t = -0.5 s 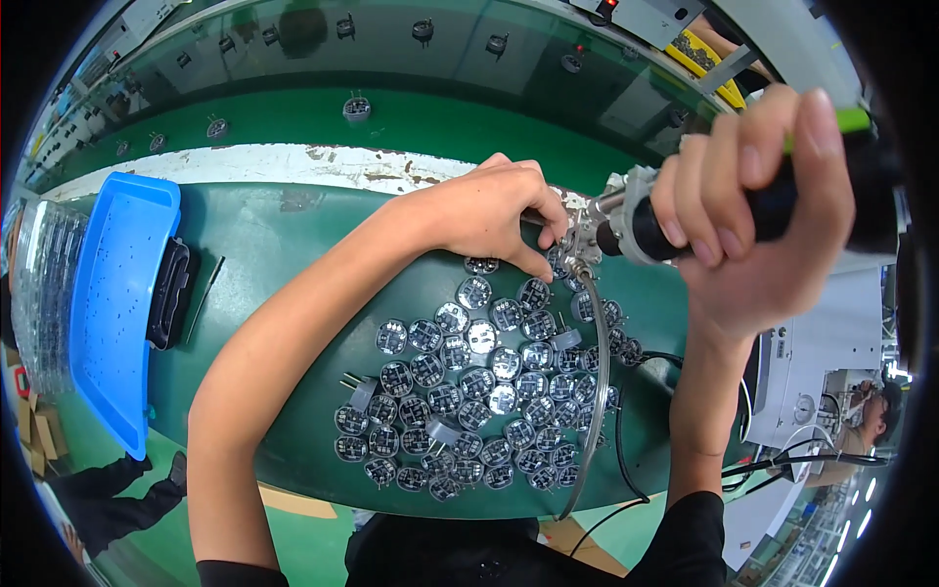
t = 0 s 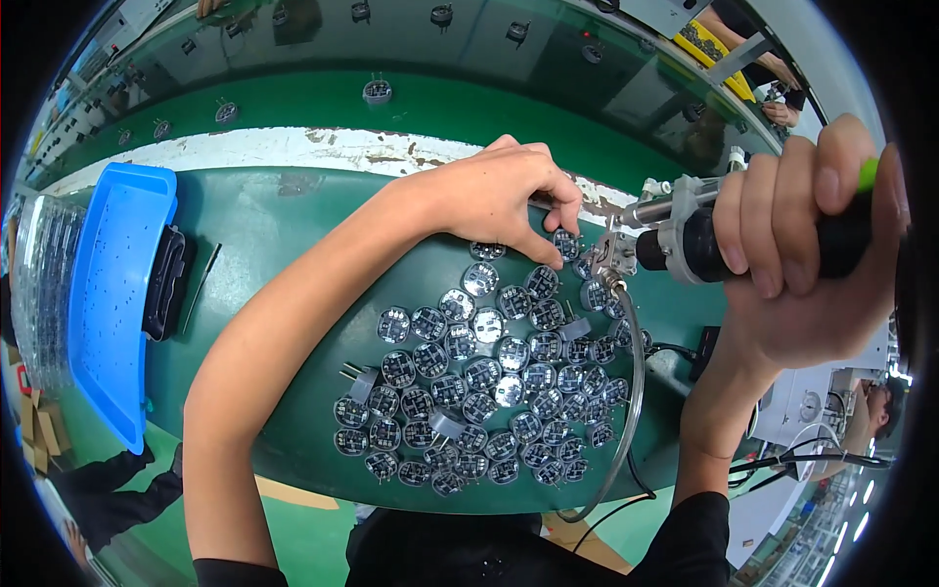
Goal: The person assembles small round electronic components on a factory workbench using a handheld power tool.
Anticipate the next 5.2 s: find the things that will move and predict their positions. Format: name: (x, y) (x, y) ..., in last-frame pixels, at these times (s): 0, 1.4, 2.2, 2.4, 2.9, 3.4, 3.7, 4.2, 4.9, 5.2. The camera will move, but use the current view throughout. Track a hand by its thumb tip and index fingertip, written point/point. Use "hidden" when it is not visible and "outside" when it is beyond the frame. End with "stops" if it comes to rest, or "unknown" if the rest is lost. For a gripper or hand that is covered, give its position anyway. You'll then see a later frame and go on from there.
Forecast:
black electric screwdriver: (763, 235) (857, 300) (830, 319) (839, 342) hidden (878, 343) (813, 292) (821, 321) (869, 354) (867, 351)
bunch of round plug components: (433, 384) (397, 368) hidden hidden hidden hidden hidden hidden hidden hidden
bunch of round plug components: (550, 384) (550, 384) (550, 384) (550, 384) (550, 384) (474, 358) (255, 411) hidden hidden hidden
handful of round plug components: hidden hidden hidden hidden hidden hidden (560, 464) (560, 464) (598, 280) (521, 222)
left hand: (546, 266)/(556, 234) (464, 424)/(475, 347) (262, 464)/(231, 433) (298, 340)/(242, 261) (491, 290)/(479, 181) (523, 387)/(554, 308) (316, 442)/(320, 389) (337, 500)/(308, 478) (589, 319)/(600, 283) (565, 259)/(585, 191)

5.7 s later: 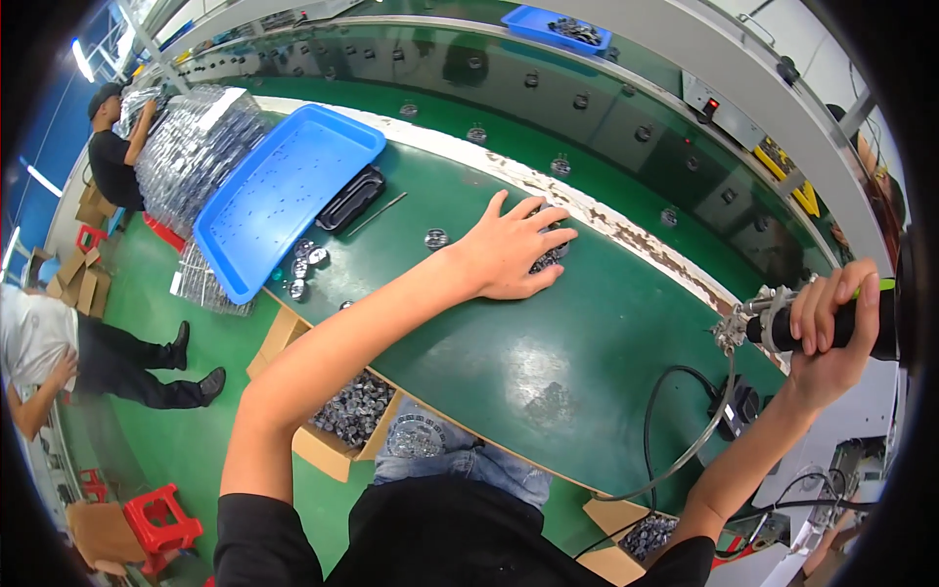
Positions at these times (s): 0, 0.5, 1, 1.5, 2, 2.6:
black electric screwdriver: (819, 323) (800, 320) (793, 328) (785, 321) (793, 322) (822, 326)
handful of round plug components: (540, 244) (361, 301) hidden hidden hidden hidden
left hand: (556, 269)/(570, 228) (381, 307)/(373, 268) (309, 311)/(308, 276) (334, 322)/(312, 280) (309, 373)/(305, 360) (458, 348)/(475, 340)
right hand: (874, 280)/(845, 294) (859, 279)/(834, 292) (854, 291)/(831, 308) (853, 284)/(835, 304) (855, 278)/(837, 296) (887, 303)/(859, 313)

